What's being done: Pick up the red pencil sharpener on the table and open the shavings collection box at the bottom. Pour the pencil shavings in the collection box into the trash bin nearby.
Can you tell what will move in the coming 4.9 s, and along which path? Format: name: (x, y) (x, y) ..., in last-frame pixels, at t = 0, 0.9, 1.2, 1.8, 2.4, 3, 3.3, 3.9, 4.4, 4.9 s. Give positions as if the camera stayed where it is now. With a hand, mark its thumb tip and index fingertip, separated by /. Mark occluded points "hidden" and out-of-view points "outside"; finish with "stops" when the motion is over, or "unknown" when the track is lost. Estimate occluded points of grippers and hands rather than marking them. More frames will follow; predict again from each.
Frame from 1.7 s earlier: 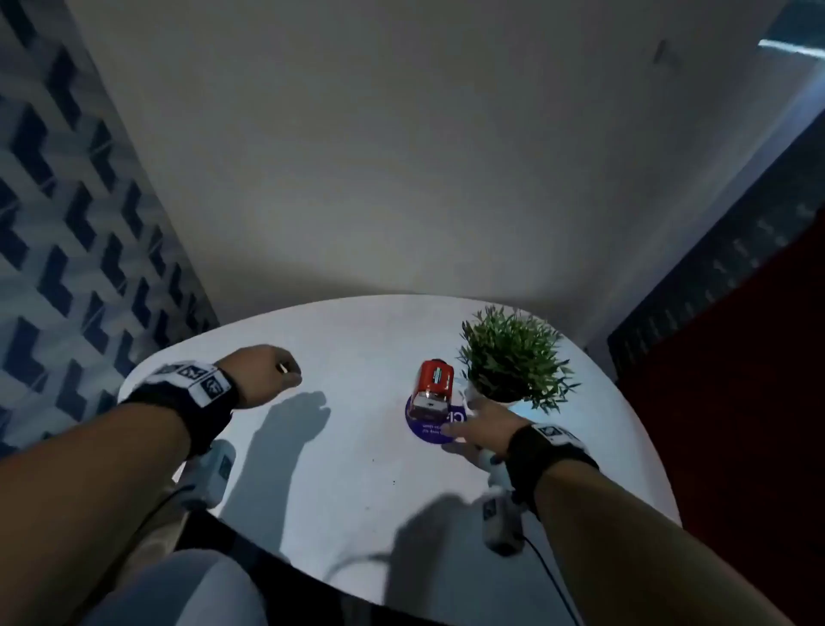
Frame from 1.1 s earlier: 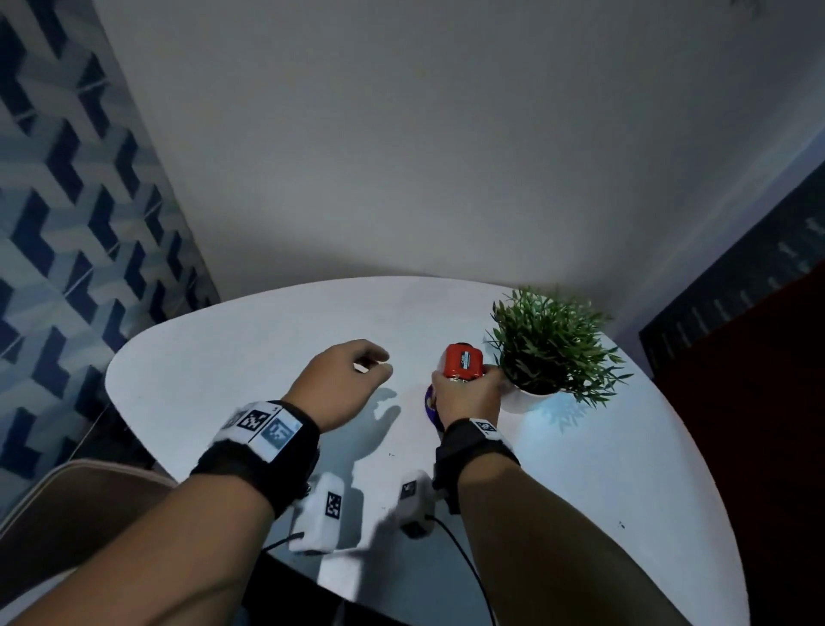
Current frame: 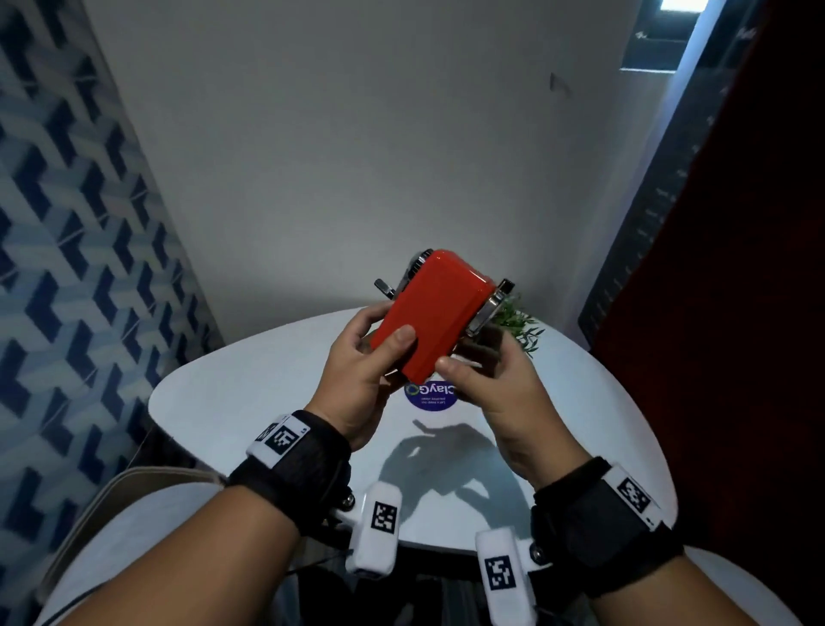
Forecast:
red pencil sharpener: (433, 314) (430, 341) (422, 338) (423, 339) (412, 333) (352, 315) (344, 319) (366, 331) (414, 368) (392, 409)
clear plastic shavings collection box: (469, 351) (454, 372) (448, 366) (457, 369) (445, 372) (435, 448) (428, 480) (434, 486) stops
left hand: (412, 335)/(402, 316) (417, 336)/(400, 357) (407, 329)/(401, 359) (407, 331)/(404, 360) (394, 322)/(374, 347) (335, 307)/(326, 331) (326, 312)/(319, 334) (346, 323)/(339, 342) (404, 373)/(376, 337) (393, 434)/(382, 382)
right hand: (434, 366)/(450, 327) (425, 393)/(439, 354) (418, 388)/(433, 352) (429, 386)/(457, 366) (427, 391)/(456, 370) (425, 472)/(449, 444) (423, 503)/(444, 471) (404, 446)/(437, 403) (409, 378)/(431, 337) (420, 428)/(441, 369)

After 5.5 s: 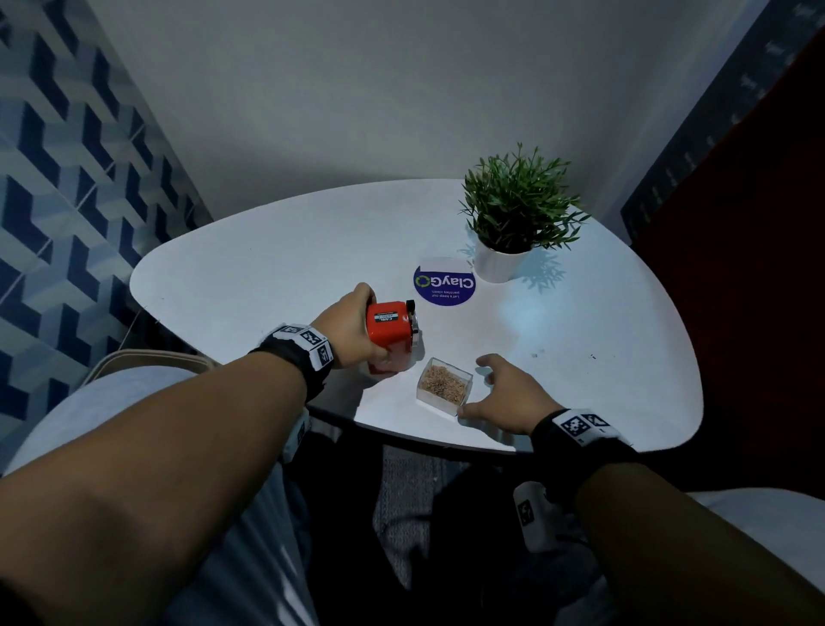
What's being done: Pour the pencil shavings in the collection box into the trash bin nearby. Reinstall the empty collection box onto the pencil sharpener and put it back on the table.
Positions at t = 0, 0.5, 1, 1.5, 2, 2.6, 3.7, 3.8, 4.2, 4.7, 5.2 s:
clear plastic shavings collection box: (445, 387) (440, 385) (367, 373) outside outside (40, 405) hidden hidden (90, 398) (43, 362) (341, 208)
left hand: (386, 360)/(373, 313) (297, 229)/(289, 203) (79, 333)/(78, 308) (55, 430)/(22, 335) (9, 446)/outside (64, 426)/(29, 383) (83, 426)/(107, 375) (89, 425)/(113, 373) (88, 419)/(102, 369) (104, 377)/(58, 341) (330, 239)/(308, 158)
right hand: (461, 410)/(479, 357) (451, 412)/(465, 381) (409, 396)/(399, 359) (18, 431)/(35, 332) (313, 371)/(296, 291) unknown

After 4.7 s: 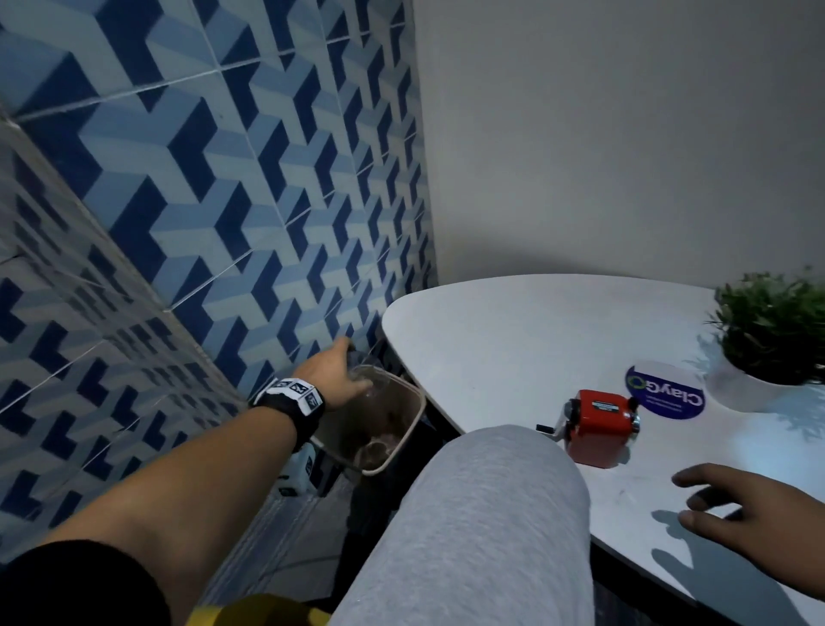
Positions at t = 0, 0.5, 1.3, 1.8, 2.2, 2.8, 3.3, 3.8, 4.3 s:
red pencil sharpener: (599, 427) (599, 427) (599, 427) (614, 422) (701, 345) (672, 364) (694, 378) (720, 388) (725, 408)
clear plastic shavings collection box: (352, 360) (633, 305) (787, 435) (787, 438) outside (747, 412) (757, 419) (768, 431) hidden
left hand: (376, 382)/(357, 348) (617, 329)/(607, 263) (657, 440)/(652, 350) (606, 438)/(611, 400) (687, 368)/(689, 309) (671, 380)/(677, 322) (691, 389)/(692, 334) (733, 408)/(710, 341) (723, 424)/(722, 357)
right hand: (675, 513)/(657, 475) (698, 448)/(714, 388) (775, 464)/(824, 418) (780, 465)/(816, 419) outside (750, 444)/(782, 384) (750, 442)/(777, 386) (718, 440)/(761, 374) (733, 451)/(769, 360)

